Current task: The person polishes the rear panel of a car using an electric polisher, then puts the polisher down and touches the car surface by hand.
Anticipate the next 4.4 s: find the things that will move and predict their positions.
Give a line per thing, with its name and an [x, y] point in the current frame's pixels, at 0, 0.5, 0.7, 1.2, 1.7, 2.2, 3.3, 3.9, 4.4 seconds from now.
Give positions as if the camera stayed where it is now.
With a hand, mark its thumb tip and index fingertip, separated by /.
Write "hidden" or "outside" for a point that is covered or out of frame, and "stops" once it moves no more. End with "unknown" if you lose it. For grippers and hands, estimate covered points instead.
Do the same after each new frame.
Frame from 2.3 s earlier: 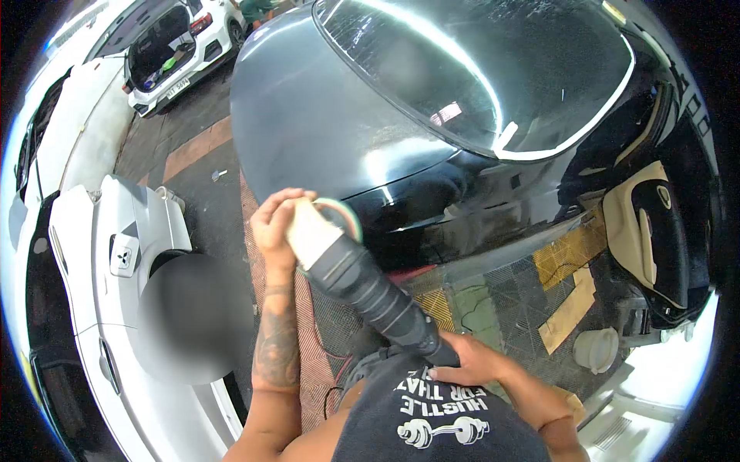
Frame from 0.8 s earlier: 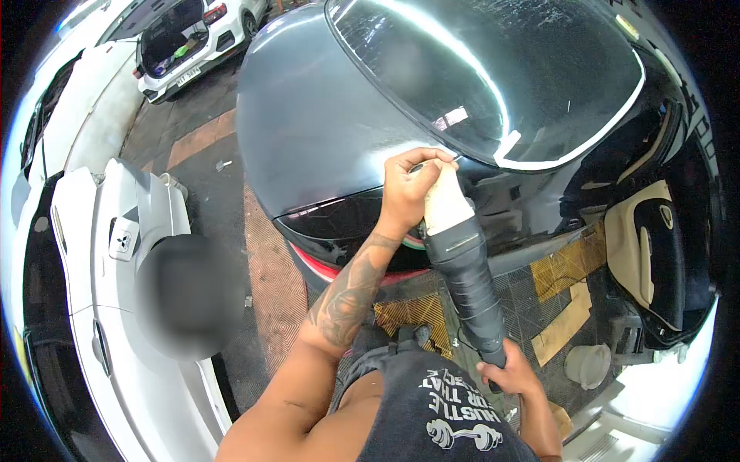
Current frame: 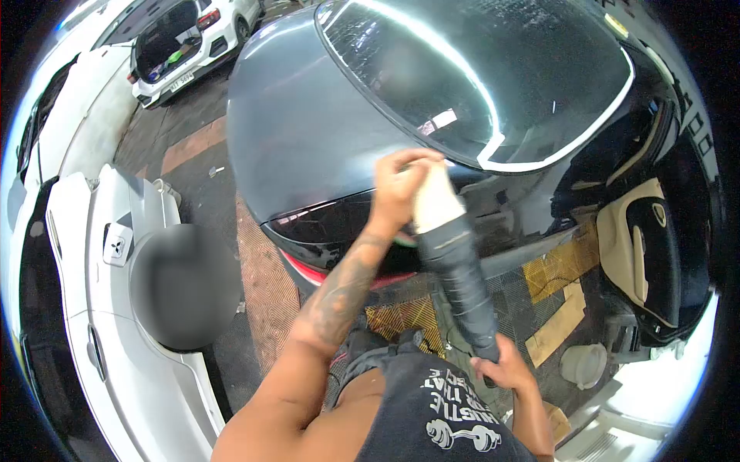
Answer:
black electric polisher with green pad: [452, 261] [387, 269] [360, 272] [378, 273] [414, 265] [439, 267] [437, 275] [430, 284] [443, 259]
left hand: [427, 162]/[437, 159] [342, 179]/[354, 172] [305, 186]/[317, 177] [320, 187]/[334, 177] [372, 172]/[383, 165] [411, 173]/[421, 168] [411, 191]/[420, 184] [398, 208]/[405, 197] [409, 173]/[416, 166]
right hand: [471, 365]/[475, 344] [431, 369]/[433, 338] [414, 368]/[415, 335] [432, 371]/[433, 338] [451, 368]/[453, 338] [464, 369]/[466, 349] [460, 374]/[462, 348] [465, 368]/[465, 341] [478, 360]/[476, 334]

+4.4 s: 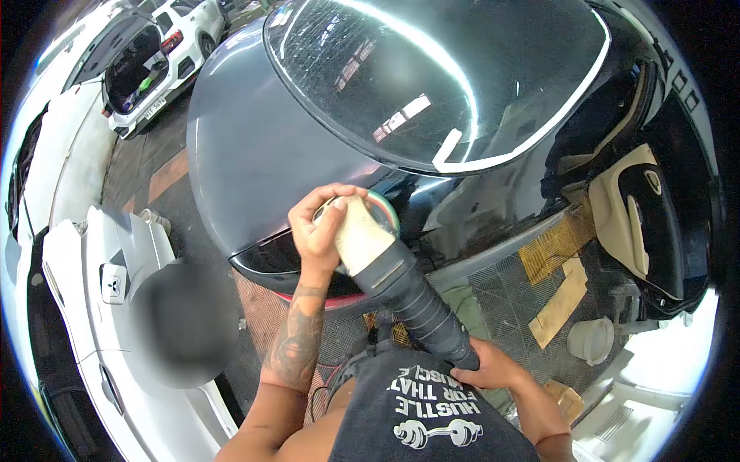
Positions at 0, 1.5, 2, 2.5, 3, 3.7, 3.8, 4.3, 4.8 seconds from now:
black electric polisher with green pad: [398, 283] [396, 274] [427, 267] [452, 264] [413, 286] [429, 280] [453, 272] [429, 277] [452, 278]
left hand: [342, 202]/[352, 192] [320, 204]/[330, 191] [360, 187]/[368, 175] [400, 187]/[407, 173] [336, 221]/[345, 206] [363, 211]/[370, 198] [406, 197]/[410, 184] [369, 202]/[376, 191] [425, 206]/[430, 196]
right hand: [452, 376]/[452, 346] [469, 355]/[462, 325] [484, 351]/[478, 321] [495, 348]/[492, 320] [473, 353]/[468, 323] [483, 352]/[477, 325] [492, 350]/[487, 322] [477, 352]/[471, 321] [487, 357]/[486, 333]

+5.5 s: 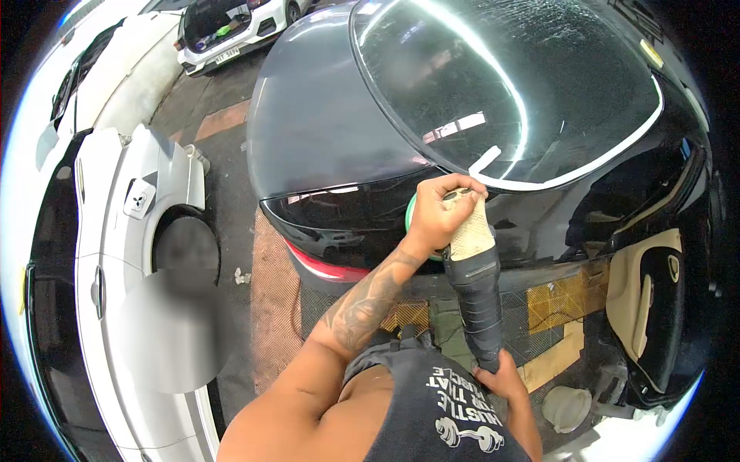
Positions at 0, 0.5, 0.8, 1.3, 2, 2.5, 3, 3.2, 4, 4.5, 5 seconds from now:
black electric polisher with green pad: [474, 281] [325, 275] [355, 276] [423, 258] [435, 250] [446, 278] [477, 294] [436, 283] [439, 288] [485, 283] [497, 298]
left hand: [473, 198]/[479, 192] [273, 196]/[285, 189] [314, 188]/[326, 182] [403, 161]/[415, 157] [408, 152]/[419, 149] [431, 203]/[437, 197] [503, 247]/[509, 238] [446, 250]/[458, 237] [474, 251]/[483, 235] [532, 253]/[538, 241] [535, 281]/[540, 269]
right hand: [473, 370]/[485, 350] [377, 363]/[382, 333] [393, 370]/[399, 340] [438, 361]/[448, 335] [449, 353]/[457, 326] [456, 363]/[463, 340] [453, 377]/[476, 360] [430, 376]/[440, 355] [449, 372]/[455, 356] [466, 370]/[473, 349] [455, 380]/[465, 357]

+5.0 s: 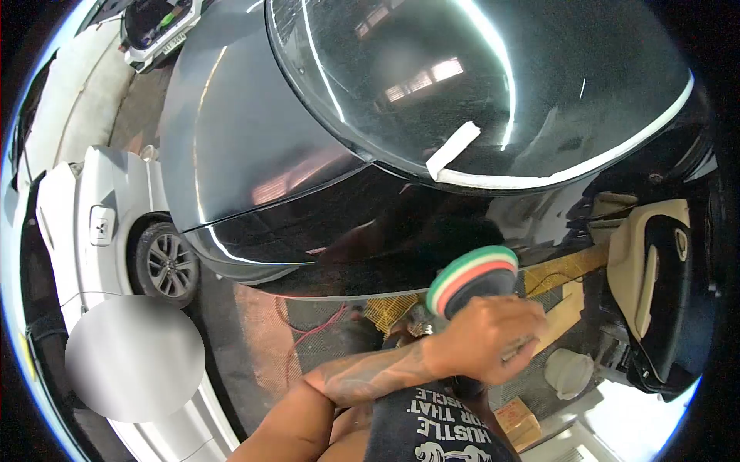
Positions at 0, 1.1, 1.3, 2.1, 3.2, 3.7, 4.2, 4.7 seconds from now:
black electric polisher with green pad: [483, 318] [413, 402] [437, 407] [482, 357] [472, 362] [430, 401] [431, 440] [449, 448]
left hand: [531, 339]/[540, 325] [349, 447]/[372, 442] [324, 278]/[319, 197] [400, 169]/[391, 66] [250, 281]/[291, 297] unknown
right hand: [440, 395]/[451, 365] [388, 424]/[416, 401] [432, 423]/[425, 395] [455, 412]/[477, 365] [453, 416]/[471, 369] [420, 440]/[426, 412] [418, 458]/[439, 440] outside/[454, 448]

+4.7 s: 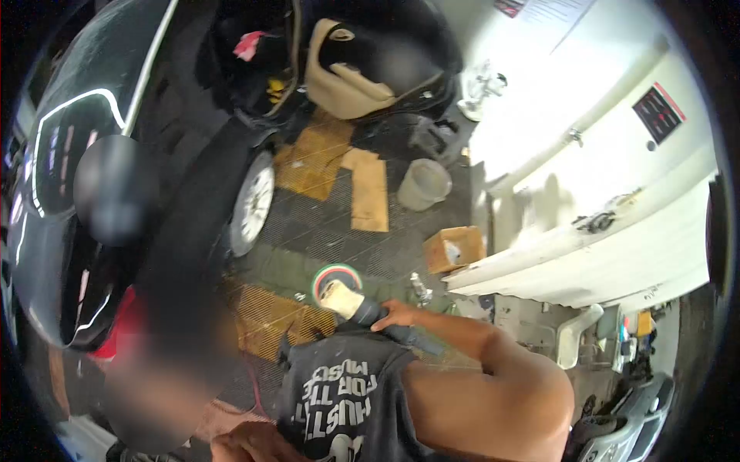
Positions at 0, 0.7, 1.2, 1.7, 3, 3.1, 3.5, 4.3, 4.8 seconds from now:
black electric polisher with green pad: [365, 311] [377, 300] [379, 298] [320, 266] [146, 189] [146, 190] [148, 191] [173, 182] [236, 173]
left hand: outside [447, 427]/[498, 401] outside/[568, 339] [155, 273]/[128, 236] [78, 212]/[61, 211] [78, 210]/[60, 207] [82, 206]/[60, 206] [82, 197]/[91, 186] [288, 199]/[286, 201]
right hand: [374, 327]/[379, 308] [405, 305]/[402, 294] [403, 306]/[402, 301] [366, 253]/[371, 252] [269, 238]/[283, 238] [271, 240]/[285, 240] [272, 244]/[285, 244] [281, 245]/[292, 244] [307, 243]/[315, 235]

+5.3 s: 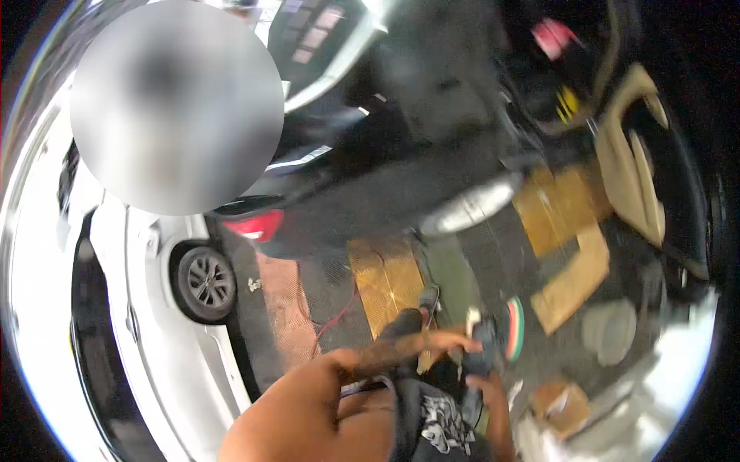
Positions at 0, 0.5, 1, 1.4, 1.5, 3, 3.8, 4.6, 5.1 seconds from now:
black electric polisher with green pad: [483, 352] [492, 353] [509, 322] [519, 297] [517, 300] [510, 296] hidden hidden hidden
black car door with beige inner trim: [653, 167] hidden hidden hidden hidden [666, 148] [584, 48] [541, 73] [541, 73]
left hand: [476, 350]/[487, 345] [409, 359]/[405, 330] [393, 346]/[394, 324] [403, 339]/[402, 315] [404, 338]/[402, 313] [423, 305]/[416, 299] [494, 289]/[492, 284] [586, 248]/[582, 227] [626, 208]/[610, 201]
right hand: [465, 379]/[471, 356] [466, 370]/[472, 377] [483, 338]/[494, 342] [498, 313]/[511, 315] [497, 316]/[511, 318] unknown

